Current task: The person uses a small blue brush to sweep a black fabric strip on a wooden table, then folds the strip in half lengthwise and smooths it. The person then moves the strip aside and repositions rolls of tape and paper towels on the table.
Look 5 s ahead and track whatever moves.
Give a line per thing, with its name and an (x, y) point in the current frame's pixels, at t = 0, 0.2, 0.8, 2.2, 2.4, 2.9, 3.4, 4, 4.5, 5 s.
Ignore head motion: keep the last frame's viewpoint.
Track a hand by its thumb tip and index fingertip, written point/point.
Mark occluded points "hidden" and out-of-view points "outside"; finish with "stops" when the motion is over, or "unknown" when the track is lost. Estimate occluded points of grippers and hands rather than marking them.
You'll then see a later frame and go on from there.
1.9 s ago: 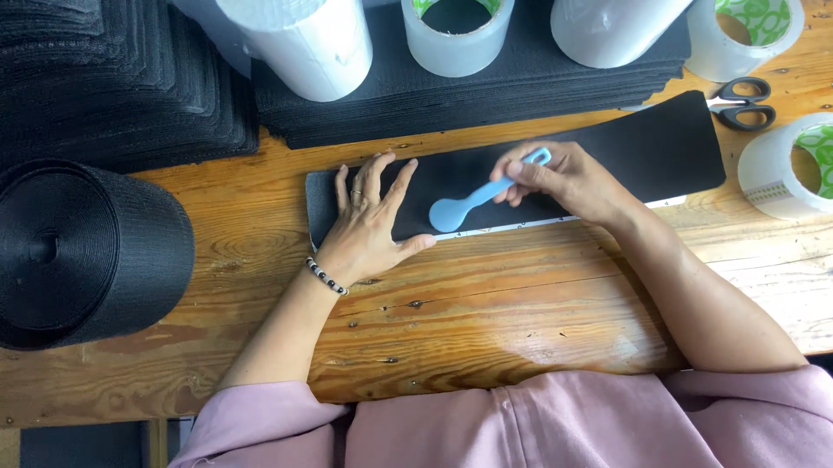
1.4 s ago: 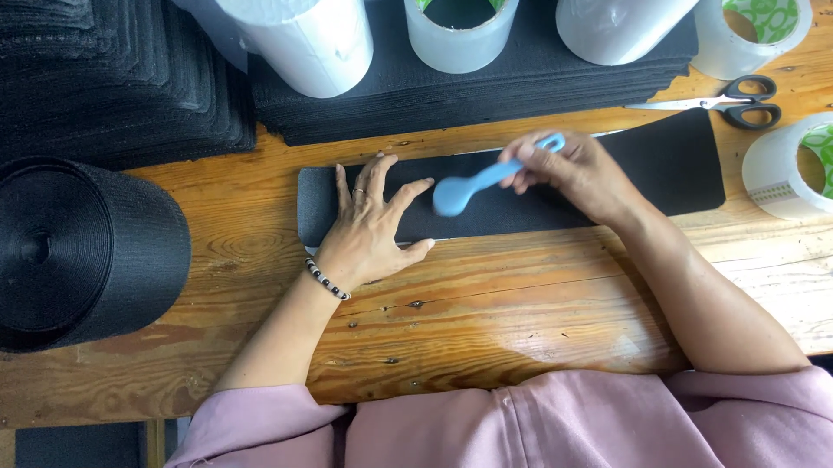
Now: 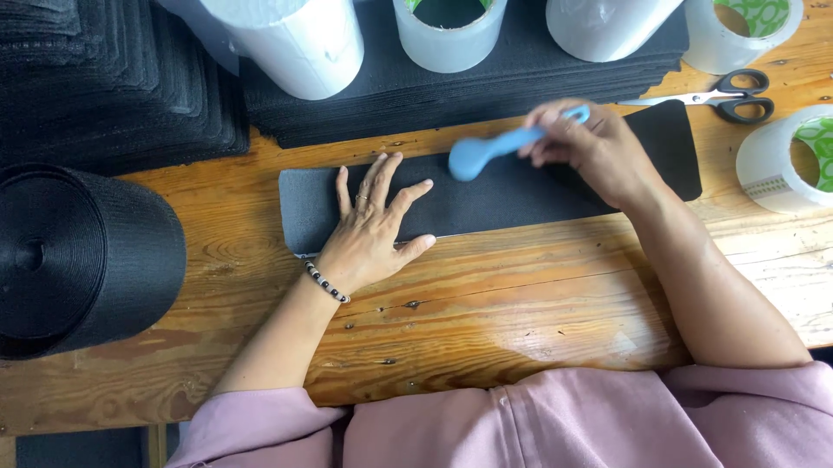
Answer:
small blue brush: (510, 142) (506, 172) (529, 141) (578, 118) (566, 173) (564, 174) (606, 153) (710, 96) (705, 125) (702, 115)
black fabric strip: (492, 186) (493, 188) (489, 191) (460, 187) (457, 189) (447, 193) stops
left hand: (432, 239)/(429, 186) (435, 236)/(435, 182) (443, 237)/(446, 180) (468, 234)/(462, 169) (465, 232)/(458, 171) (460, 234)/(461, 177) (466, 236)/(470, 179) stops
right hand: (543, 114)/(525, 121) (534, 138)/(517, 149) (560, 113)/(542, 117) (627, 95)/(603, 103) (600, 134)/(584, 153) (598, 142)/(580, 157) (638, 114)/(622, 127) (759, 54)/(725, 77) (647, 156)/(640, 135) (546, 232)/(538, 175)

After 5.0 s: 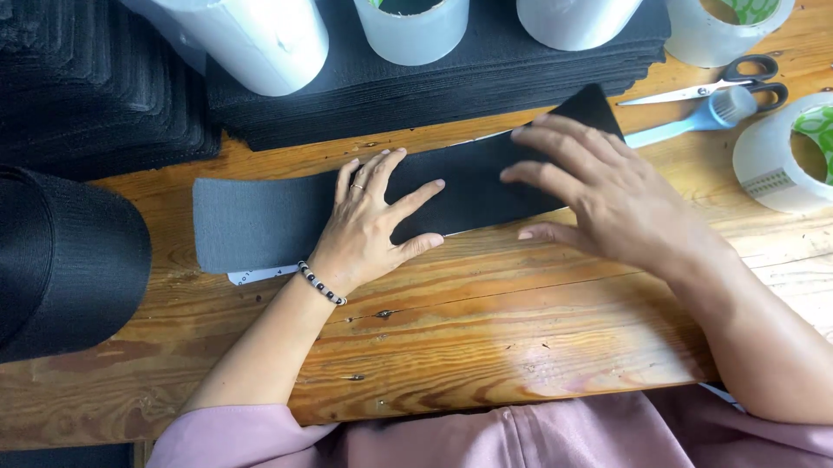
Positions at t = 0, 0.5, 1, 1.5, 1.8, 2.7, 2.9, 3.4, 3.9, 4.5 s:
black fabric strip: (414, 196) (406, 194) (404, 204) (414, 193) (413, 193) (403, 196) (405, 189) (409, 188) (414, 180) (417, 179)
left hand: (440, 236)/(442, 183) (440, 234)/(440, 177) (444, 252)/(434, 163) (432, 234)/(417, 149) (395, 238)/(378, 162) (346, 225)/(339, 187) (346, 212)/(339, 191) (346, 209)/(323, 195) (350, 200)/(324, 191) (348, 209)/(329, 181)
right hand: (520, 234)/(508, 170) (531, 225)/(525, 143) (537, 229)/(521, 134) (556, 172)/(560, 145) (559, 170)/(559, 146) (567, 168)/(557, 145) (557, 165)/(569, 156) (567, 168)/(588, 155) (568, 155)/(596, 148) (564, 165)/(576, 144)

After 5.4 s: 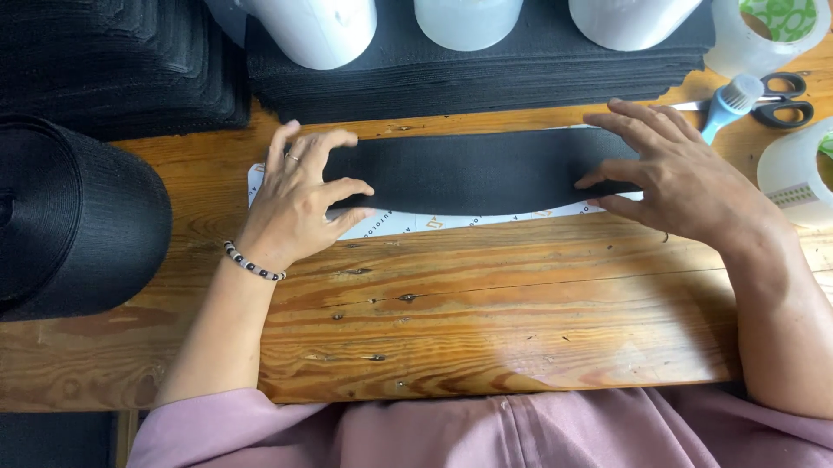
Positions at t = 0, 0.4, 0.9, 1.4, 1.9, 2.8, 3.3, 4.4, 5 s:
black fabric strip: (469, 173) (467, 158) (464, 160) (465, 157) (462, 163) (458, 143) (461, 147) (459, 160) (459, 147)
left hand: (377, 213)/(365, 194) (365, 186)/(348, 186) (362, 177)/(354, 176) (359, 178)/(344, 176) (371, 231)/(360, 190) (352, 165)/(331, 165) (349, 166)/(338, 162) (326, 175)/(308, 173) (322, 187)/(311, 174)
right hand: (591, 202)/(583, 185) (604, 170)/(604, 170) (603, 163)/(608, 171) (605, 165)/(619, 175) (596, 189)/(582, 158) (604, 151)/(610, 146) (616, 165)/(621, 153) (637, 137)/(655, 147) (636, 151)/(630, 146)

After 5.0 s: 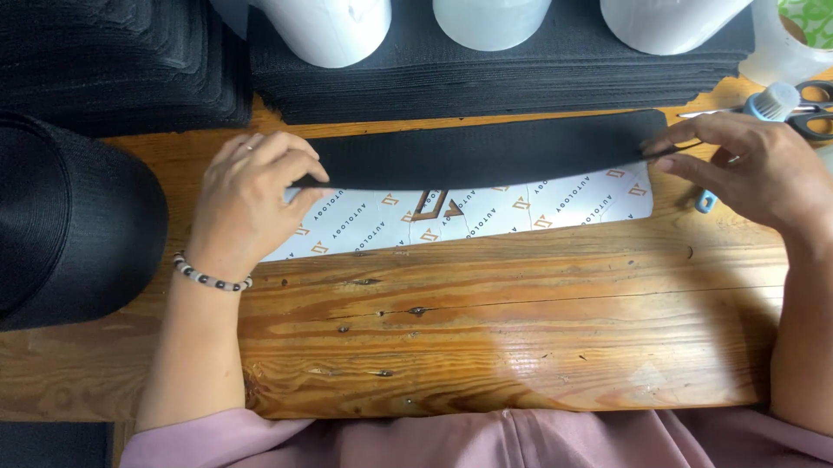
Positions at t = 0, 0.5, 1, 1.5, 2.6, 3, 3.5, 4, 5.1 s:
black fabric strip: (474, 155) (474, 149) (470, 162) (477, 172) (496, 172) (488, 173) (506, 141) (497, 144) (478, 168)
left hand: (327, 194)/(316, 181) (347, 185)/(331, 184) (345, 223)/(330, 204) (361, 237)/(361, 160) (256, 193)/(274, 163) (252, 164)/(251, 155) (263, 166)/(249, 128) (272, 150)/(231, 99) (265, 197)/(279, 156)
right hand: (660, 163)/(653, 156) (657, 161)/(655, 156) (651, 186)/(645, 171) (654, 171)/(665, 141) (716, 133)/(708, 118) (766, 114)/(748, 108) (750, 127)/(728, 92) (721, 141)/(730, 133) (718, 168)/(673, 139)

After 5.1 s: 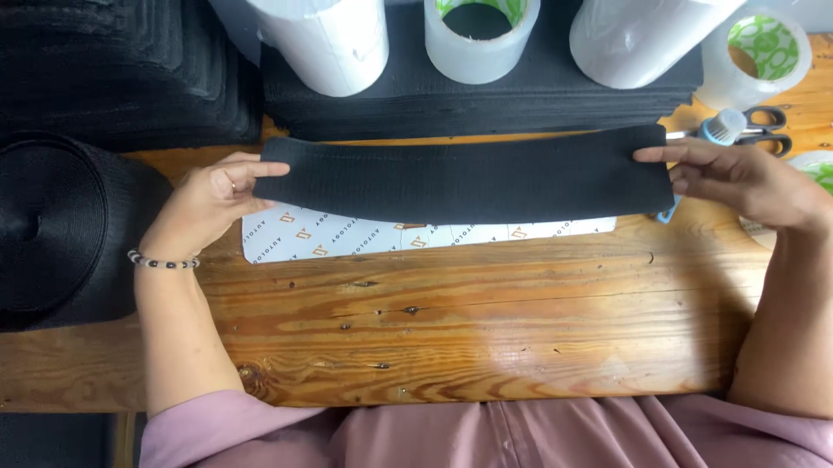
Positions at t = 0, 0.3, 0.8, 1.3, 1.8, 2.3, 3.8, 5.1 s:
black fabric strip: (466, 182) (472, 183) (473, 175) (468, 182) (455, 172) (448, 191) (460, 184) (452, 177)
left hand: (274, 207)/(287, 170) (282, 198)/(288, 176) (274, 179)/(271, 187) (296, 205)/(295, 184) (294, 203)/(298, 173) (320, 205)/(305, 175) (365, 194)/(355, 181) (366, 200)/(351, 178)
right hand: (676, 183)/(638, 157) (671, 182)/(642, 150) (668, 156)/(654, 134) (630, 213)/(621, 135) (620, 178)/(621, 153) (594, 191)/(598, 147) (559, 184)/(573, 176) (584, 178)/(584, 146)

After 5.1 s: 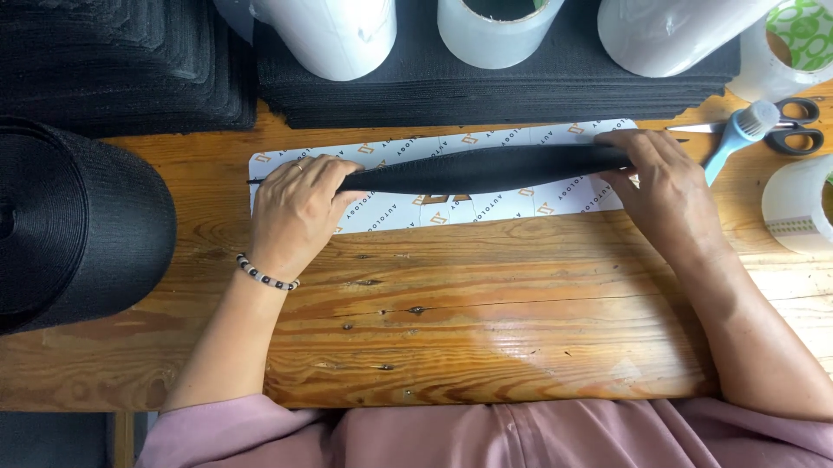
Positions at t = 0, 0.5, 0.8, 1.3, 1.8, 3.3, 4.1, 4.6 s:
left hand: (369, 195)/(354, 171) (354, 188)/(339, 170) (343, 194)/(348, 156) (370, 195)/(369, 178) (392, 194)/(396, 167) (397, 205)/(404, 150) (401, 216)/(412, 138) (436, 217)/(412, 143)
right hand: (601, 173)/(604, 139) (620, 165)/(637, 131) (625, 161)/(630, 150) (621, 165)/(613, 146) (616, 182)/(604, 138) (640, 175)/(621, 129) (613, 208)/(625, 124) (611, 205)/(628, 130)

